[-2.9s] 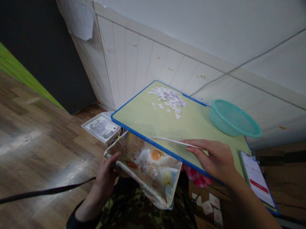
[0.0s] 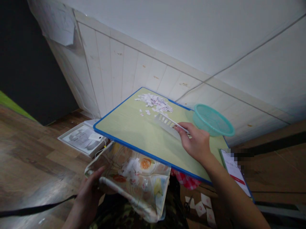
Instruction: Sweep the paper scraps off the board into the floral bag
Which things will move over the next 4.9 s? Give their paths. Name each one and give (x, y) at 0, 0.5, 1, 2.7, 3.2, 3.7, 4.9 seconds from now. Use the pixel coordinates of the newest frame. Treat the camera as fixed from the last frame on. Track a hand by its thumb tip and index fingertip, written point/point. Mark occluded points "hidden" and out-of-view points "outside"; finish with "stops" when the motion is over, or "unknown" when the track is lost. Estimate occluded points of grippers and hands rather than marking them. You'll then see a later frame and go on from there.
white slotted plastic scraper: (171, 126) (167, 130) (171, 125) (168, 134) (171, 136) (174, 139) (174, 139)
left hand: (102, 169)/(103, 168) (102, 169)/(103, 167) (103, 170)/(102, 168) (104, 174)/(102, 170) (108, 171)/(109, 170) (109, 175)/(108, 171) (111, 175)/(108, 173)
right hand: (178, 128)/(176, 126) (173, 131)/(171, 131) (177, 128)/(176, 128) (173, 145)/(168, 142) (179, 148)/(174, 143) (143, 180)/(136, 183) (147, 179)/(147, 178)

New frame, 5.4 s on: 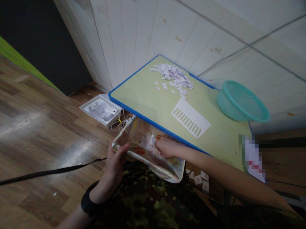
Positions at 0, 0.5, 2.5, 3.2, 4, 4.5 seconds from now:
single white paper scrap: hidden hidden (152, 144) (197, 101) (196, 102) (196, 104)
left hand: (129, 143)/(124, 138) (129, 142)/(124, 137) (128, 143)/(123, 138) (129, 141)/(126, 142) (128, 144)/(126, 146) (124, 144)/(124, 143)
right hand: (162, 153)/(161, 151) (160, 148)/(153, 147) (152, 147)/(151, 148) (197, 102)/(199, 102) (199, 105)/(202, 104) (206, 103)/(205, 102)

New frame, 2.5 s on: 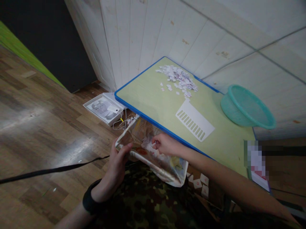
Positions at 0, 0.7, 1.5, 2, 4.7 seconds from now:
single white paper scrap: (154, 145) (201, 104) (200, 105) stops
left hand: (132, 143)/(127, 137) (133, 141)/(130, 142) (131, 144)/(129, 145) (127, 144)/(127, 143) (129, 146)/(129, 146)
right hand: (155, 148)/(153, 148) (202, 105)/(204, 105) (203, 108)/(207, 107) (211, 106)/(209, 106) (193, 134)/(187, 135)

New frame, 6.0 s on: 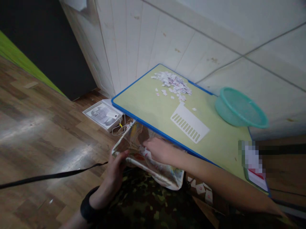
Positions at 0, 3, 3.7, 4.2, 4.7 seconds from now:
white slotted plastic scraper: (190, 123) (204, 114) (215, 111) (204, 105) (194, 110)
floral fabric bag: (147, 156) hidden (148, 150) stops
small bunch of paper scraps: hidden (179, 98) (179, 98) (179, 98) (175, 103)
right hand: (151, 149)/(147, 149) (220, 123)/(213, 118) (227, 116)/(222, 114) (215, 113)/(210, 108) (209, 117)/(201, 112)

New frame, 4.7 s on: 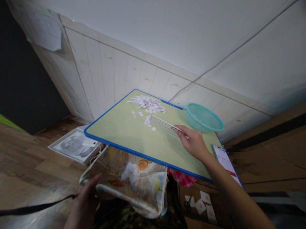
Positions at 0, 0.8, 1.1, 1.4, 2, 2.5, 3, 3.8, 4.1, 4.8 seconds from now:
white slotted plastic scraper: (167, 127) (170, 132) (176, 126) (176, 123) (172, 146) (169, 157) (164, 152) (162, 122) (162, 125) (171, 132)
small bunch of paper scraps: (150, 124) (153, 130) (154, 131) (154, 131) (149, 143) (145, 155) (140, 169) stops
small bunch of paper scraps: hidden hidden hidden hidden (148, 122) (148, 122) (148, 122) (144, 123) (141, 128) (143, 130)
left hand: (100, 179)/(99, 177) (100, 178)/(100, 176) (99, 178)/(100, 176) (99, 178)/(99, 177) (103, 174)/(101, 176) (98, 176)/(98, 176) (95, 175)/(96, 177) stops
right hand: (178, 133)/(172, 129) (186, 134)/(181, 132) (189, 128)/(186, 126) (187, 125)/(184, 122) (188, 149)/(183, 146) (188, 162)/(179, 159) (181, 160)/(170, 156) (174, 125)/(171, 122) (175, 126)/(173, 123) (184, 134)/(181, 131)

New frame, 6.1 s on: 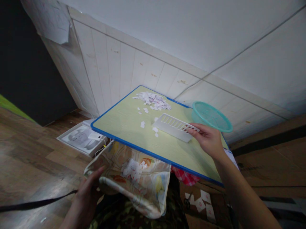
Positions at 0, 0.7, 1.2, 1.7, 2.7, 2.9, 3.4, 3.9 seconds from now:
white slotted plastic scraper: (174, 127) (174, 119) (173, 126) (188, 136) (191, 140) (190, 146) (187, 154) (182, 147)
floral fabric bag: (132, 176) (134, 175) (134, 176) (135, 176) (137, 177) (139, 177) stops
small bunch of paper scraps: (155, 130) (155, 129) (155, 131) (154, 132) (163, 140) (159, 145) (156, 150) (154, 147)
left hand: (103, 169)/(102, 169) (103, 169)/(104, 168) (105, 172)/(104, 169) (106, 168)/(106, 168) (111, 169)/(111, 166) (111, 170)/(111, 169) stops
right hand: (188, 129)/(186, 125) (184, 121)/(183, 118) (188, 127)/(185, 124) (204, 141)/(201, 137) (206, 143)/(204, 138) (209, 151)/(206, 147) (208, 163)/(205, 160) (202, 157)/(197, 154)

